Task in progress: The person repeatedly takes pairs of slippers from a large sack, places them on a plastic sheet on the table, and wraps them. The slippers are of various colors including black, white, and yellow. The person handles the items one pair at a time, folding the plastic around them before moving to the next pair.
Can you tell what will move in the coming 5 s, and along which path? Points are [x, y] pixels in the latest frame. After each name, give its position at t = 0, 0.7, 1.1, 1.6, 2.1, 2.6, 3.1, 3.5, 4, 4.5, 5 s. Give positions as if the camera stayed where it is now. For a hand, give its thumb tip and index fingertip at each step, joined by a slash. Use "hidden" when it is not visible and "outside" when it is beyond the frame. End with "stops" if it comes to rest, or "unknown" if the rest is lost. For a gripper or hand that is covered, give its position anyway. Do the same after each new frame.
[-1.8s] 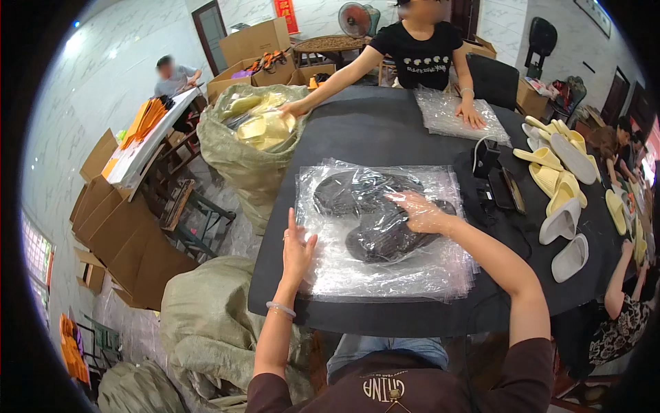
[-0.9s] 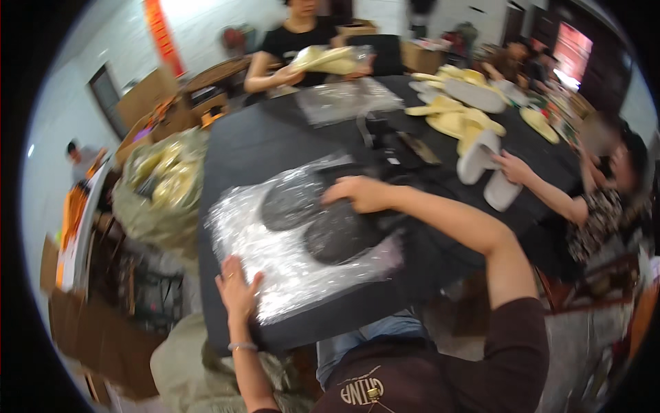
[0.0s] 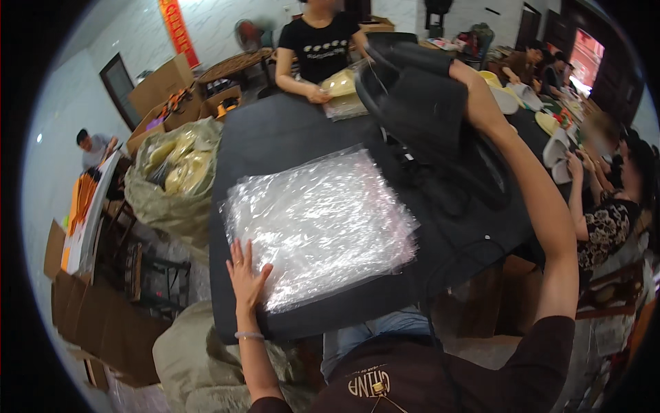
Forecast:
pair of black slippers: [428, 108] [312, 231] [366, 215] [472, 133] [541, 183] [520, 183] stops
stack of clear plastic bags: [318, 227] [318, 227] [318, 227] [322, 227] [332, 217] [319, 225] [281, 247] [269, 256] [273, 257] [277, 254] [291, 247]
left hand: [273, 265]/[248, 242] [269, 269]/[256, 249] [271, 268]/[256, 249] [239, 247]/[221, 250] [262, 236]/[251, 254] [242, 230]/[242, 244] [227, 281]/[225, 281] [230, 286]/[220, 288] outside [215, 407]/[201, 409] [205, 340]/[183, 333]
right hand: [438, 96]/[436, 79] [304, 222]/[302, 214] [360, 202]/[360, 195] [487, 140]/[490, 124] [542, 166]/[546, 168] [387, 193]/[393, 193] [345, 217]/[342, 187] [261, 257]/[249, 242] [268, 254]/[256, 240] [264, 263]/[255, 246] [258, 265]/[250, 248]

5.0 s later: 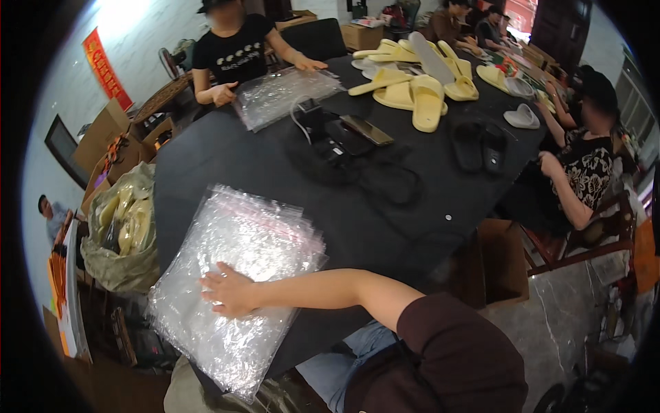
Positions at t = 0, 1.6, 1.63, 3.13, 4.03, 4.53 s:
pair of light gray slippers: hidden [218, 313] [216, 314] [246, 114] [242, 290] [275, 183]
left hand: [198, 392]/[177, 391] [207, 359]/[191, 349] [207, 356]/[190, 347] [219, 343]/[196, 335] [197, 314]/[180, 304] [196, 312]/[177, 304]
right hand: [216, 310]/[204, 293] [237, 263]/[234, 269] [244, 266]/[238, 270] [260, 101]/[244, 98] [236, 286]/[223, 276] [288, 169]/[281, 149]

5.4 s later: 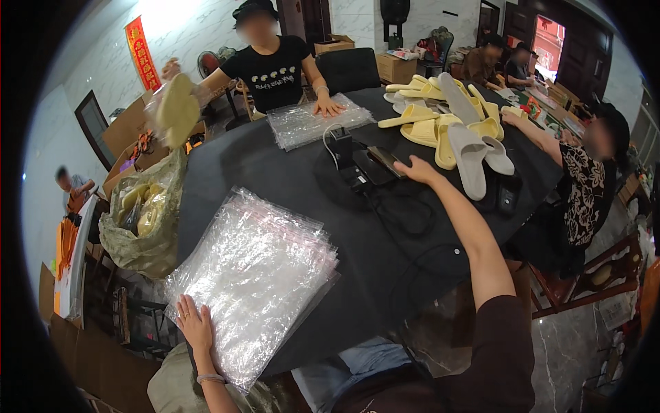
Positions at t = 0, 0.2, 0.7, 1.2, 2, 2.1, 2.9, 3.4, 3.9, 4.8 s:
large green woven sack: [191, 384] [191, 384] [191, 384] [191, 384] [191, 384] [191, 384] [191, 384] outside [187, 410] [187, 410]
dark smartphone: [387, 160] [386, 159] [372, 153] [381, 156] stops
right hand: [396, 165]/[413, 155] [388, 173]/[407, 159] [380, 157]/[396, 151] [224, 230]/[226, 229] [226, 271]/[225, 261] [228, 269]/[227, 259] [232, 261]/[228, 251] [236, 259]/[231, 249] [235, 262]/[230, 252] [236, 265]/[233, 255]

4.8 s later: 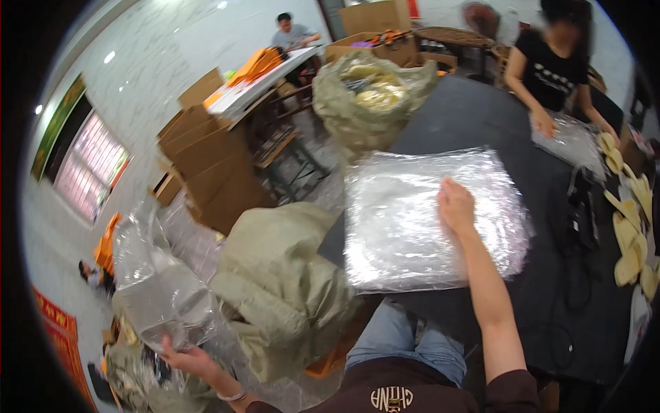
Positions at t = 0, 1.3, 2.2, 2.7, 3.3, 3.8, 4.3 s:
pair of light gray slippers: [163, 299] [421, 204] [430, 206] [416, 207] [499, 195] [357, 202] [452, 203]
clear plastic slipper bag: [160, 281] [445, 201] [448, 201] [438, 203] [423, 201] [462, 199] [462, 199]
left hand: [164, 338]/[160, 334] [360, 179]/[347, 167] unknown
right hand: [441, 194]/[443, 184] [510, 163]/[510, 160] [479, 208]/[484, 206] [432, 221]/[428, 191] [495, 191]/[491, 184] [373, 174]/[379, 175] [451, 192]/[455, 193]

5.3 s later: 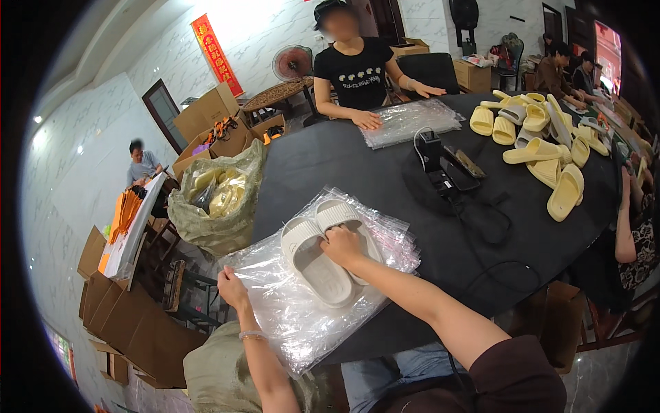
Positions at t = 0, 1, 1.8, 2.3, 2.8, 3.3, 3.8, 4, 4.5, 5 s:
pair of light gray slippers: [330, 251] [350, 232] [312, 278] [333, 254] stops
left hand: [230, 266]/[236, 272] [285, 300]/[266, 289] [290, 303]/[272, 291] [313, 333]/[301, 317] [309, 350]/[308, 344] [299, 339]/[290, 327] [297, 354]/[294, 346] [301, 358]/[299, 352] [288, 345]/[276, 334] [285, 317]/[274, 315]
right hand: [324, 241]/[329, 240] [341, 219]/[349, 216] [305, 274]/[308, 269] [326, 249]/[327, 245] [326, 249]/[327, 245] [326, 250]/[328, 245] [325, 249]/[330, 245] [329, 247]/[333, 242] [327, 249]/[332, 244] [320, 250]/[323, 246]

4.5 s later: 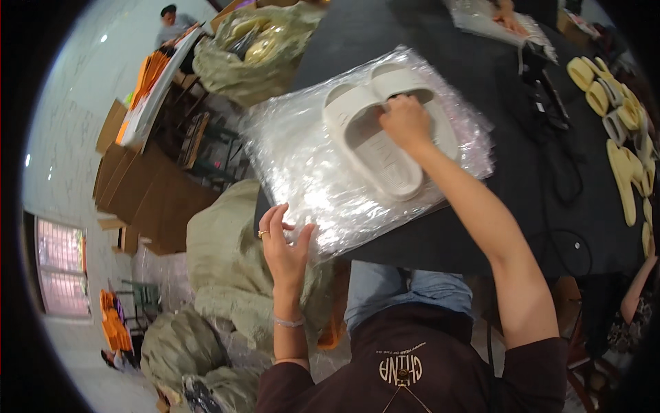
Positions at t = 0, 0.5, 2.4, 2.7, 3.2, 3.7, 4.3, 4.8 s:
pair of light gray slippers: [389, 131] [378, 126] [504, 99] [633, 153] [621, 196] stops
large green woven sack: [242, 268] [242, 268] [242, 268] [242, 268] [242, 268] [242, 268] [246, 282] [200, 301]
left hand: [303, 227]/[291, 211] [308, 190]/[295, 185] [313, 160]/[294, 141] [314, 162]/[297, 142] [319, 160]/[300, 140] [284, 175]/[272, 162] [227, 316]/[237, 315] [193, 222]/[197, 221]
right hand: [381, 116]/[387, 112] [371, 115]/[375, 111] [482, 92]/[485, 85] [627, 141]/[632, 149] [398, 62]/[394, 56] [317, 135]/[315, 125] [320, 131]/[317, 122] [316, 130]/[312, 122]

